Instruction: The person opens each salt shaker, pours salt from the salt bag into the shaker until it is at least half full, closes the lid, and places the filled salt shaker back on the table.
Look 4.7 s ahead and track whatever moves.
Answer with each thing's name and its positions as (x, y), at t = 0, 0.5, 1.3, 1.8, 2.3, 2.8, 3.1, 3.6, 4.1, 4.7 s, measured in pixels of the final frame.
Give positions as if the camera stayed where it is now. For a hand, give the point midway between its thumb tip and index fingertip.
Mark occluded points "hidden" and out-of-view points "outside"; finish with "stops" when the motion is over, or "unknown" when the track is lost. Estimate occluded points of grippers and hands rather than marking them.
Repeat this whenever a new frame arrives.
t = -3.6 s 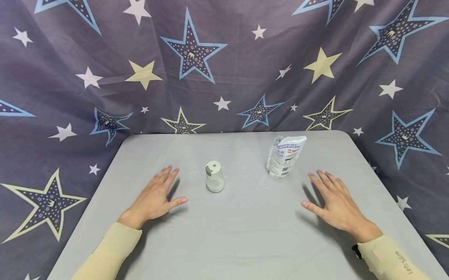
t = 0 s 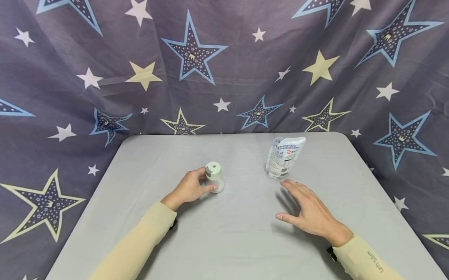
clear glass salt shaker jar: (215, 184) (217, 187) (221, 193) (224, 195) (226, 197) (227, 198) (227, 199) (228, 200) (230, 201) (231, 203)
pale green shaker lid: (213, 170) (215, 173) (219, 179) (223, 181) (226, 184) (227, 185) (227, 186) (228, 187) (230, 188) (232, 190)
left hand: (210, 179) (212, 182) (216, 187) (220, 190) (223, 193) (223, 195) (224, 195) (225, 197) (227, 199) (229, 202)

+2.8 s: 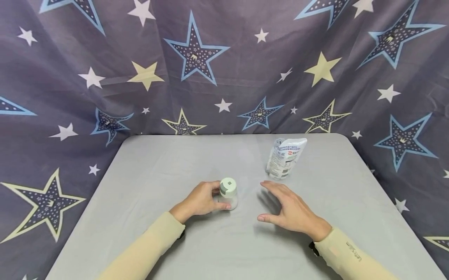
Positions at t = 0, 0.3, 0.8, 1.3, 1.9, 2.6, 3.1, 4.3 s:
left hand: (224, 196) (225, 196) (226, 198) (228, 200) (230, 202) stops
right hand: (255, 199) (251, 197) (241, 191) (231, 189) (224, 193) stops

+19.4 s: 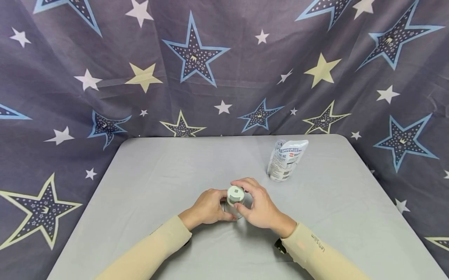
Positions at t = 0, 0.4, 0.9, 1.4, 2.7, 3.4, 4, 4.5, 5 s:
pale green shaker lid: (236, 194) (236, 194) (236, 193) (236, 192) (253, 203) (257, 220) (258, 227) stops
right hand: (228, 193) (226, 196) (227, 194) (227, 191) (243, 204) (248, 223) (249, 231) stops

